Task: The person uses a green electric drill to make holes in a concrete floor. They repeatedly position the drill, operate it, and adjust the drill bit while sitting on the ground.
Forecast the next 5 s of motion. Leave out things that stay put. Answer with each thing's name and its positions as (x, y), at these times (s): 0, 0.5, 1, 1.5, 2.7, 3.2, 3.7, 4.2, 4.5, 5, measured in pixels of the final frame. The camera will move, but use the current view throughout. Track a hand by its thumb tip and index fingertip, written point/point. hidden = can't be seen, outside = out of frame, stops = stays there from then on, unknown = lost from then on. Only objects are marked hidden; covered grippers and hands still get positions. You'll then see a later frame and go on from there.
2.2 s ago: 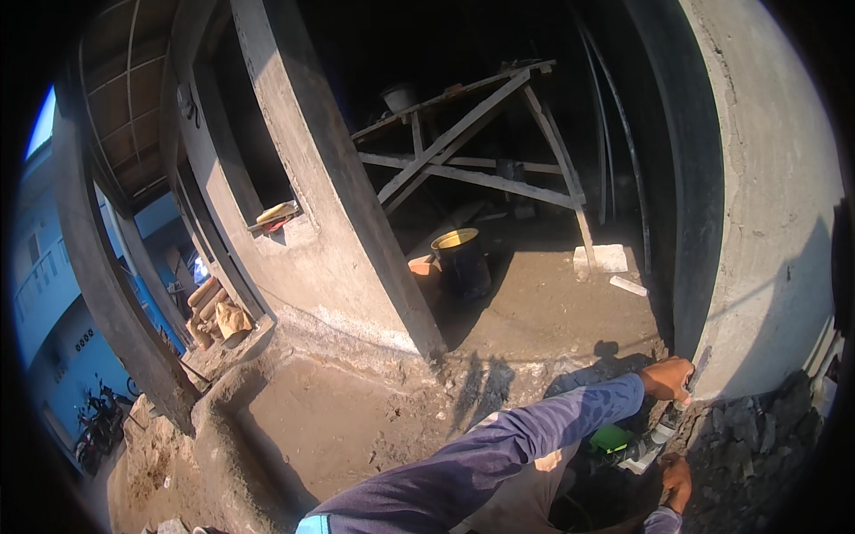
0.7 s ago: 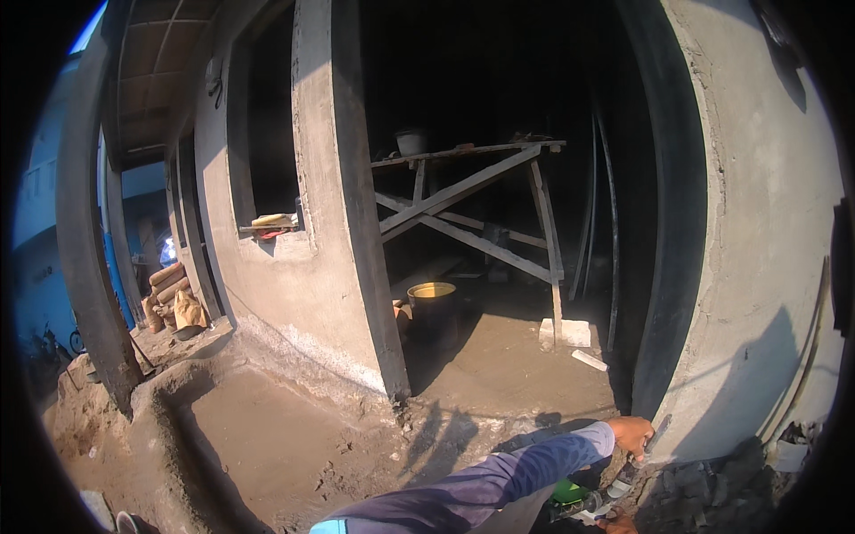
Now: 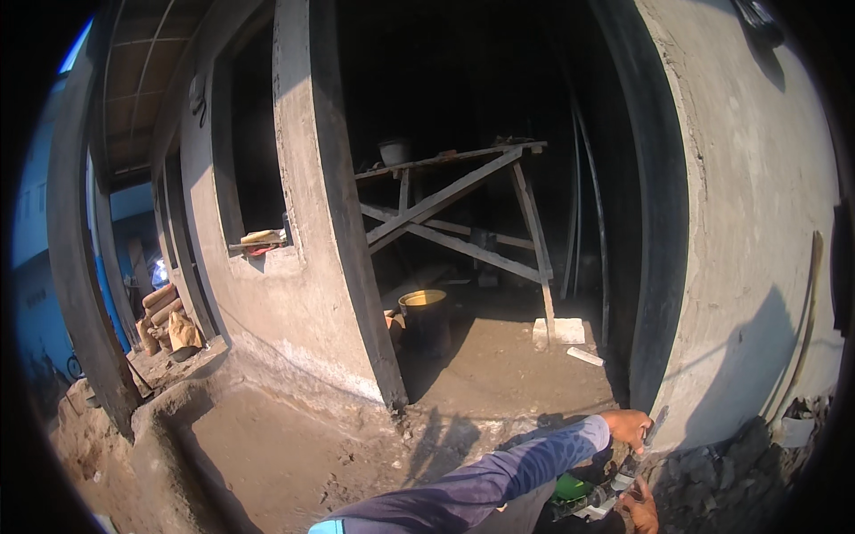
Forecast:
right hand: (625, 495)/(632, 477) (641, 475)/(639, 466) (640, 477)/(639, 471) (640, 477)/(638, 473) (621, 505)/(624, 500) (616, 512)/(622, 506) (616, 508)/(623, 502) stops

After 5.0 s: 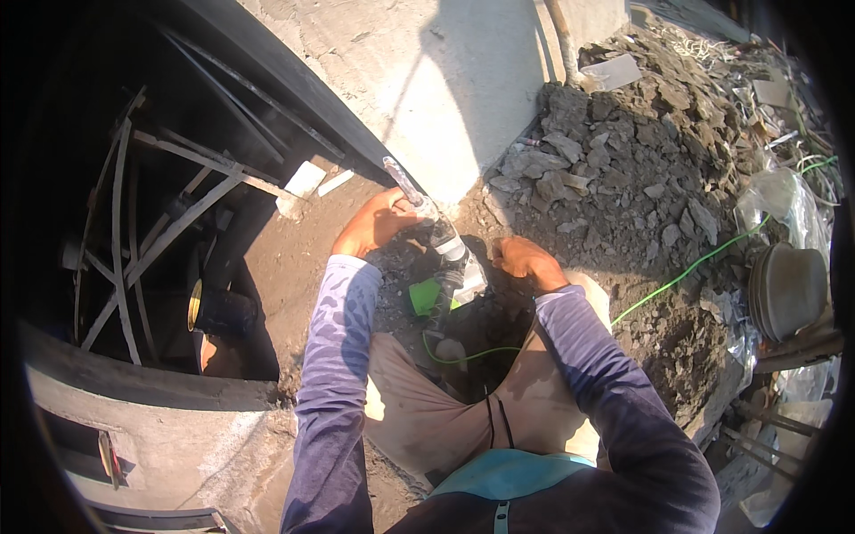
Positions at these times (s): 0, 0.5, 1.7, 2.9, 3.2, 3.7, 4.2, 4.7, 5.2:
green electric drill with chisel bit: (453, 267) (452, 266) (457, 266) (453, 285) (449, 284) (449, 282) (449, 282) (442, 289) (448, 275)
left hand: (421, 219)/(418, 203) (420, 217)/(418, 201) (417, 218)/(410, 205) (434, 248)/(424, 227) (434, 242)/(418, 230) (433, 243)/(416, 231) (431, 244)/(424, 223) (430, 246)/(422, 237) (444, 242)/(436, 224)
right hand: (499, 262)/(501, 256) (497, 262)/(500, 256) outside (473, 257)/(471, 248) (470, 255)/(472, 248) (470, 257)/(472, 247) (470, 256)/(477, 252) (467, 256)/(474, 252) (480, 247)/(487, 245)

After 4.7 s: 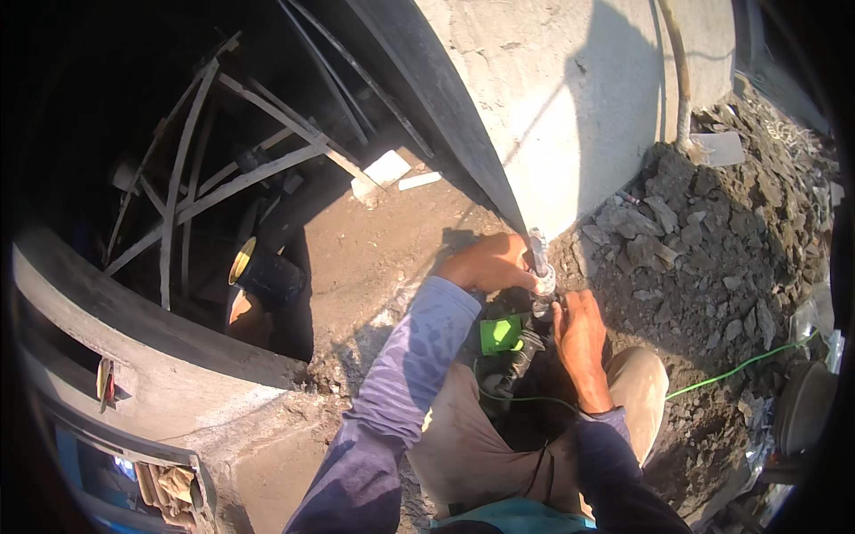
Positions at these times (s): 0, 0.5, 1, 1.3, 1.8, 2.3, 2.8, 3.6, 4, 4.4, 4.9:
green electric drill with chisel bit: (528, 334) (537, 320) (540, 325) (547, 323) (543, 328) (539, 325) (536, 328) (547, 322) stops
left hand: (532, 288)/(523, 274) (548, 289)/(543, 266) (549, 289)/(542, 266) (547, 287)/(539, 264) (542, 286)/(535, 267) (537, 277)/(519, 264) (535, 275)/(528, 263) (540, 285)/(527, 269) (533, 288)/(535, 264) (534, 292)/(536, 267) (536, 294)/(539, 271)
right hand: (561, 307)/(568, 305) (575, 300)/(581, 300) (572, 303)/(579, 297) (569, 303)/(575, 297) (559, 303)/(568, 307) (566, 301)/(565, 290) (561, 300)/(567, 297) (565, 281)/(556, 272) (560, 284)/(553, 277) stops

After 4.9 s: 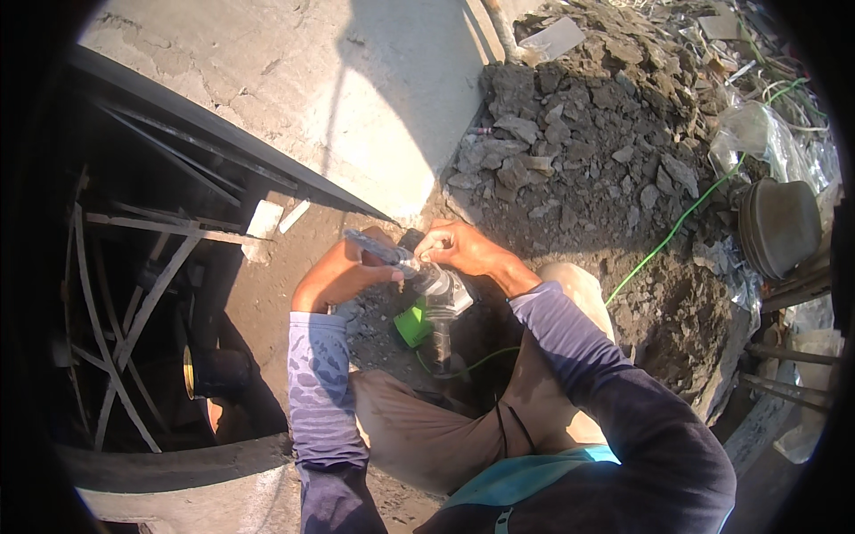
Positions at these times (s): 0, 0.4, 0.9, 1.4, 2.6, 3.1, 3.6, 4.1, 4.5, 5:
left hand: (400, 280)/(394, 256) (397, 279)/(392, 258) (397, 275)/(390, 254) (384, 254)/(381, 249) (402, 259)/(399, 244) (396, 258)/(397, 245) (389, 260)/(393, 248) stops
right hand: (425, 256)/(415, 254) (426, 259)/(416, 256) (424, 260)/(411, 250) (433, 264)/(416, 234) (435, 264)/(419, 235) (432, 265)/(416, 237) (427, 269)/(409, 235) (433, 292)/(426, 267) (434, 288)/(429, 256) (435, 288)/(429, 254)

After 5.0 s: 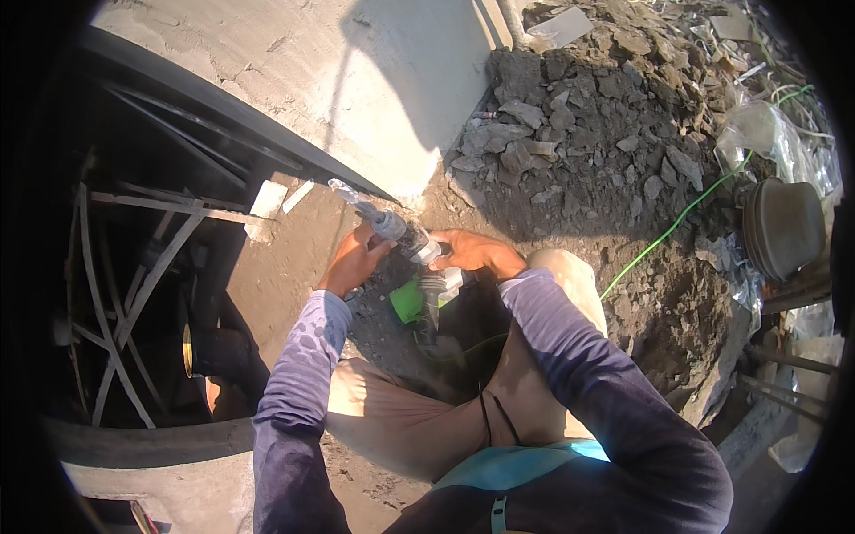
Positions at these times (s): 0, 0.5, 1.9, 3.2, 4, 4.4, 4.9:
green electric drill with chisel bit: (429, 270) (427, 272) (442, 271) (457, 264) (471, 276) (474, 276) (457, 272)
left hand: (390, 244)/(387, 233) (389, 241)/(386, 229) (409, 239)/(403, 235) (431, 301)/(427, 271) (448, 311)/(442, 265) (450, 303)/(443, 268) (458, 256)/(440, 254)
right hand: (434, 269)/(429, 235) (436, 273)/(432, 237) (427, 303)/(429, 305) (437, 296)/(437, 303) (452, 314)/(457, 305) (461, 314)/(464, 309) (460, 310)/(467, 301)

